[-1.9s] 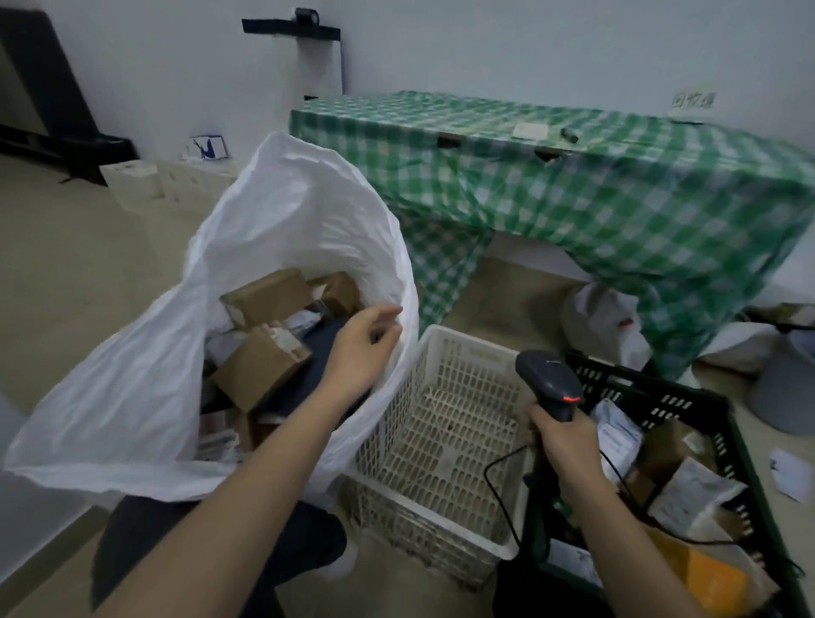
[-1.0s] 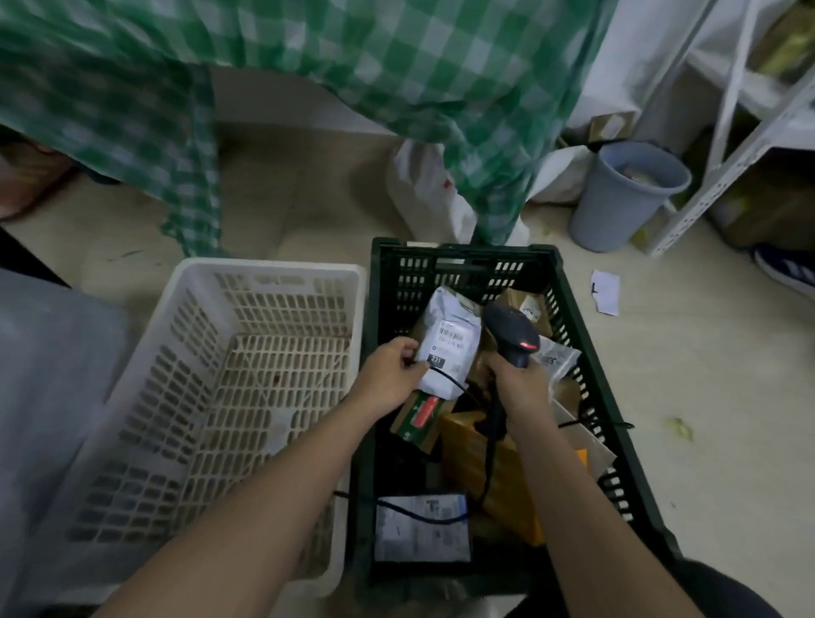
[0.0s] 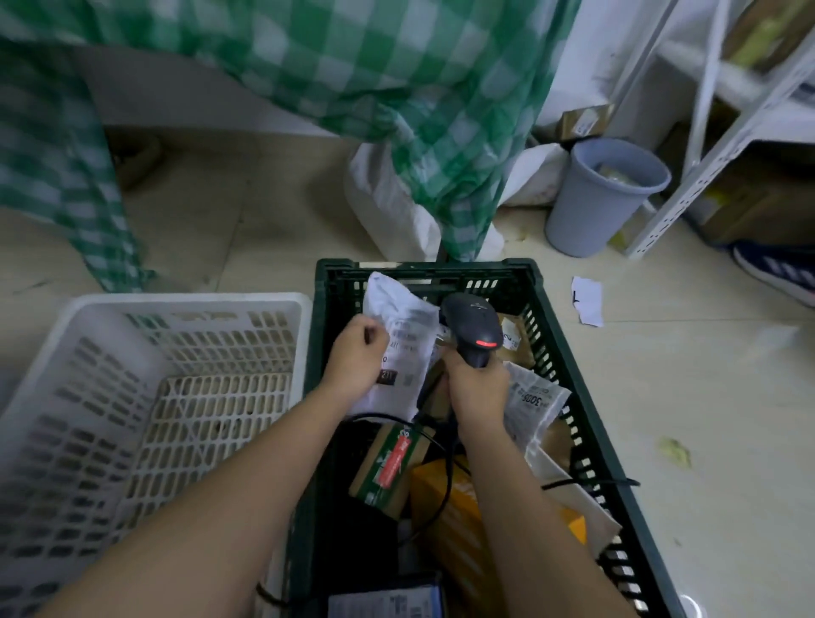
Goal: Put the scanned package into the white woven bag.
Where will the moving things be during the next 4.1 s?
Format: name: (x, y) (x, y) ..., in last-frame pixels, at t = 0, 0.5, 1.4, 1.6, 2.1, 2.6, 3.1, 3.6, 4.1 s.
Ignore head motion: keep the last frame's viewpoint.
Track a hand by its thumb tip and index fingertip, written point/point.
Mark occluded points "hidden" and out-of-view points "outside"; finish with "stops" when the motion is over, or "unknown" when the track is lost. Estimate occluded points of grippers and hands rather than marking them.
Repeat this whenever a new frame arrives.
black handheld barcode scanner: (472, 330) (357, 328) hidden hidden hidden hidden hidden outside (493, 397)
white poly mailer marked 231: (396, 349) (195, 425) (2, 534) (13, 491) (43, 464) hidden outside outside outside
left hand: (381, 328)/(383, 333) outside outside outside outside unknown
right hand: (446, 349)/(452, 356) (233, 404)/(298, 360) unknown

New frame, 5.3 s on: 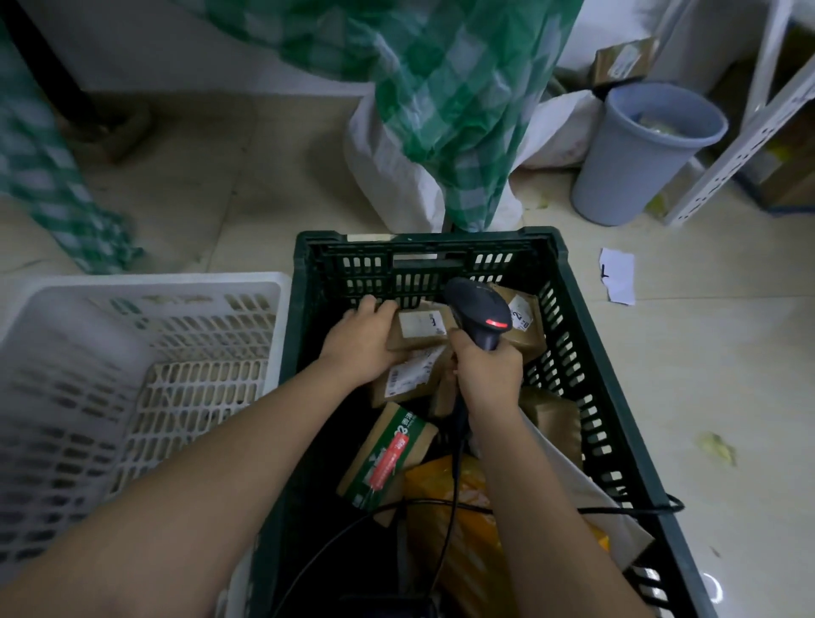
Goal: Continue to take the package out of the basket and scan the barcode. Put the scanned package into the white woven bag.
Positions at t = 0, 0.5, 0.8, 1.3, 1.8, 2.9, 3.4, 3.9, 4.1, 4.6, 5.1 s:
black handheld barcode scanner: (479, 313) (495, 373) (372, 554) outside hidden hidden hidden hidden hidden outside (582, 357)
cardboard box marked 5-2: (415, 353) (318, 337) (140, 476) outside (34, 576) (56, 425) outside outside outside stops
flat white pouch marked 3005: (530, 426) (530, 426) (530, 426) (530, 426) (530, 426) (530, 426) (530, 426) (530, 426) (530, 426) (530, 426) (495, 414)
left hand: (413, 353)/(397, 307) (219, 404)/(190, 353) outside unknown
right hand: (449, 330)/(452, 345) (417, 385)/(440, 389) (256, 608)/(341, 545) outside unknown

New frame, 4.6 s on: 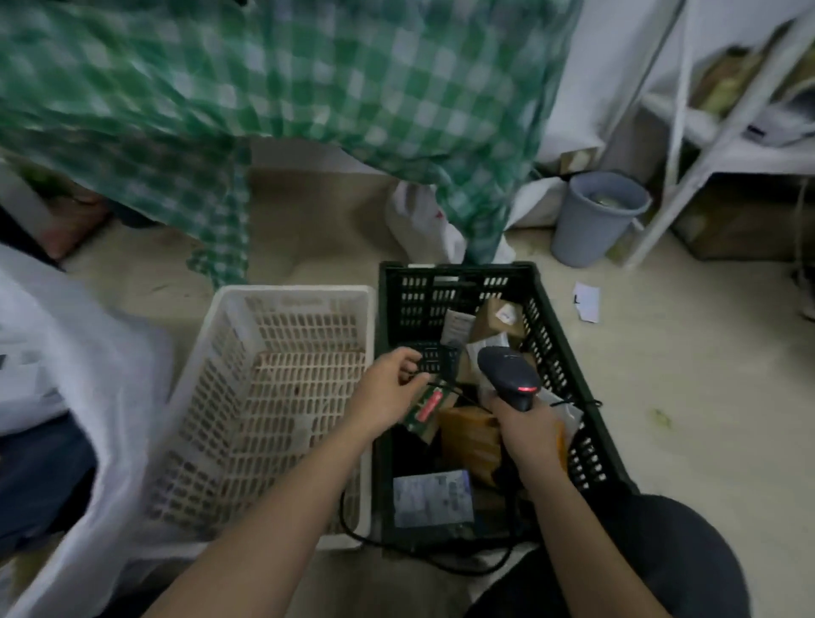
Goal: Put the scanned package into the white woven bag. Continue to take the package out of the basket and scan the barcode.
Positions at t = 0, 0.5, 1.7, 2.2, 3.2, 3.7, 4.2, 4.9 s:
black handheld barcode scanner: (511, 378) (548, 322) (495, 309) (425, 288) (352, 336) (182, 266) (254, 307) (567, 377)
flat white pouch marked 3005: (485, 356) (503, 370) (383, 345) (336, 361) (299, 321) outside outside hidden
left hand: (429, 374)/(421, 358) (502, 345)/(509, 321) (316, 356)/(316, 347) (285, 345)/(278, 328) (242, 315)/(224, 292) outside outside (462, 399)/(462, 387)
right hand: (487, 395)/(495, 406) (530, 336)/(535, 338) (452, 335)/(465, 329) (402, 318)/(415, 324) (344, 383)/(365, 404) (161, 311)/(167, 330) (237, 349)/(246, 358) (540, 394)/(545, 403)

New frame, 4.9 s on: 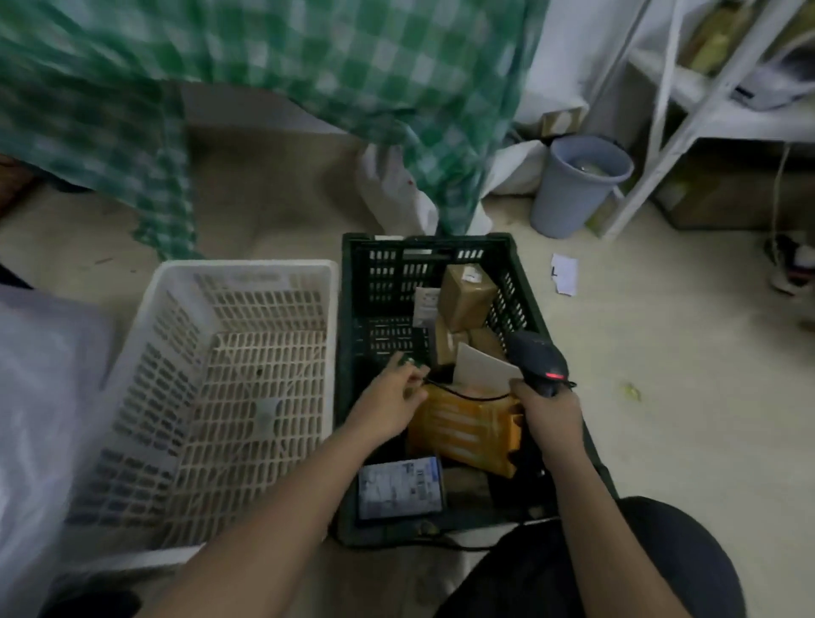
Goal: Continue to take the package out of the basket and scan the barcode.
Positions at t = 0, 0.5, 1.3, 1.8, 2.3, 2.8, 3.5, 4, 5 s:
black handheld barcode scanner: (540, 364) (509, 351) (637, 343) (787, 262) (715, 236) (485, 310) (444, 337) (463, 305) (361, 367)
green-taped cardboard box marked 3-3: (398, 392) (398, 392) (398, 392) (398, 392) (398, 392) (398, 392) (409, 383) (436, 338) (327, 408)
left hand: (427, 389)/(428, 376) (409, 381)/(405, 366) (461, 379)/(462, 395) (534, 304)/(548, 315) (605, 295)/(598, 272) (436, 345)/(425, 333) (414, 420)/(401, 369) (436, 379)/(425, 318) (298, 422)/(277, 413)
right hand: (511, 383)/(516, 393) (487, 368)/(492, 376) (589, 351)/(589, 364) (709, 270)/(696, 283) (689, 275)/(709, 279) (486, 329)/(493, 334) (444, 356)/(453, 358) (458, 323)/(465, 328) (342, 404)/(361, 388)

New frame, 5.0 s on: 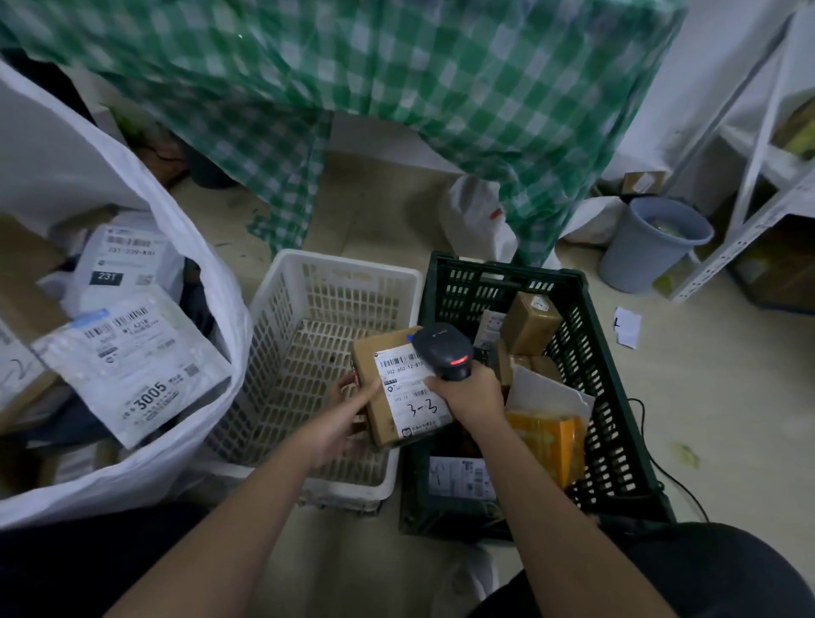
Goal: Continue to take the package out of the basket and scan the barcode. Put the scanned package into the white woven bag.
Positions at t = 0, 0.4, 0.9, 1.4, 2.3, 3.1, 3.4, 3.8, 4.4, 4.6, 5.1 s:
black handheld barcode scanner: (444, 352) (462, 333) (456, 362) (487, 328) (229, 188) (541, 317) (590, 287) (566, 290) (552, 291) (535, 287) (459, 324)
green-taped cardboard box marked 3-3: (404, 386) (397, 355) (394, 341) (407, 324) (51, 238) (102, 240) stops
cardboard box with teal-dot label: (531, 322) (531, 322) (531, 322) (531, 322) (531, 322) (531, 322) (531, 322) (533, 313) (503, 297) (482, 289) (404, 348)
left hand: (389, 385)/(365, 380) (380, 366)/(347, 344) (376, 352)/(356, 325) (379, 340)/(353, 307) outside (451, 281)/(450, 269) (516, 291)/(509, 279) (540, 312)/(529, 299) (525, 292)/(494, 281) (501, 289)/(466, 262) (384, 345)/(355, 327)
right hand: (425, 379)/(441, 371) (447, 356)/(462, 364) (448, 396)/(461, 409) (460, 349)/(478, 351) (194, 214)/(217, 220) (513, 331)/(520, 342) (564, 298)/(565, 306) (548, 299)/(553, 300) (527, 305)/(530, 303) (505, 296)/(510, 292) (435, 351)/(451, 337)

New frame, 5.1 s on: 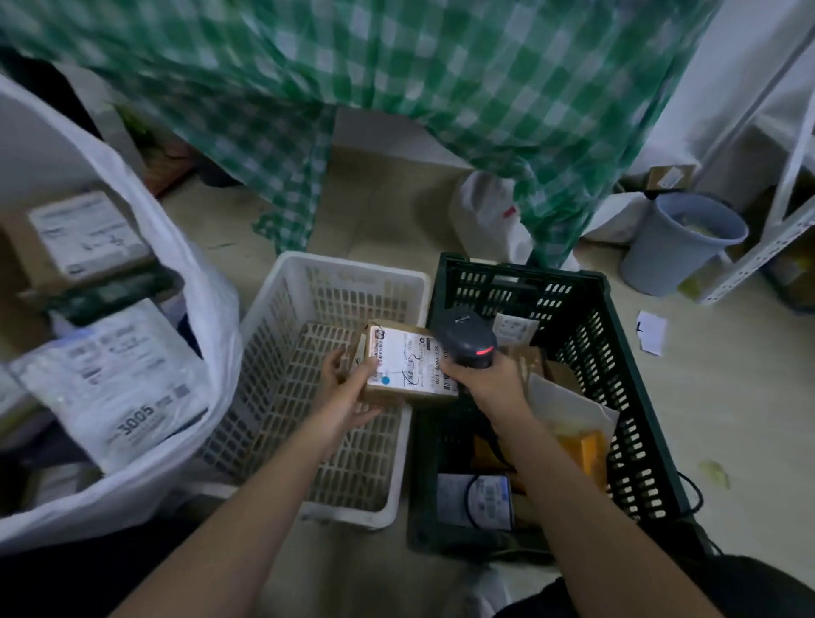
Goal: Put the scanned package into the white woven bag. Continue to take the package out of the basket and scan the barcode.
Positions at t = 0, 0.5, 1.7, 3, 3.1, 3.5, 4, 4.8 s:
black handheld barcode scanner: (465, 340) (444, 343) (453, 328) (327, 212) (269, 208) (209, 187) (292, 236) (252, 239)
cardboard box with teal-dot label: (405, 364) (377, 386) (391, 316) (71, 270) outside outside outside outside
left hand: (381, 364)/(351, 342) (360, 388)/(335, 372) (396, 322)/(362, 315) (11, 288)/(52, 259) outside outside outside outside
right hand: (437, 369)/(455, 355) (424, 374)/(440, 360) (441, 357)/(450, 366) (277, 253)/(296, 255) (223, 249)/(248, 250) (179, 226)/(198, 230) (268, 272)/(276, 280) (228, 271)/(239, 281)

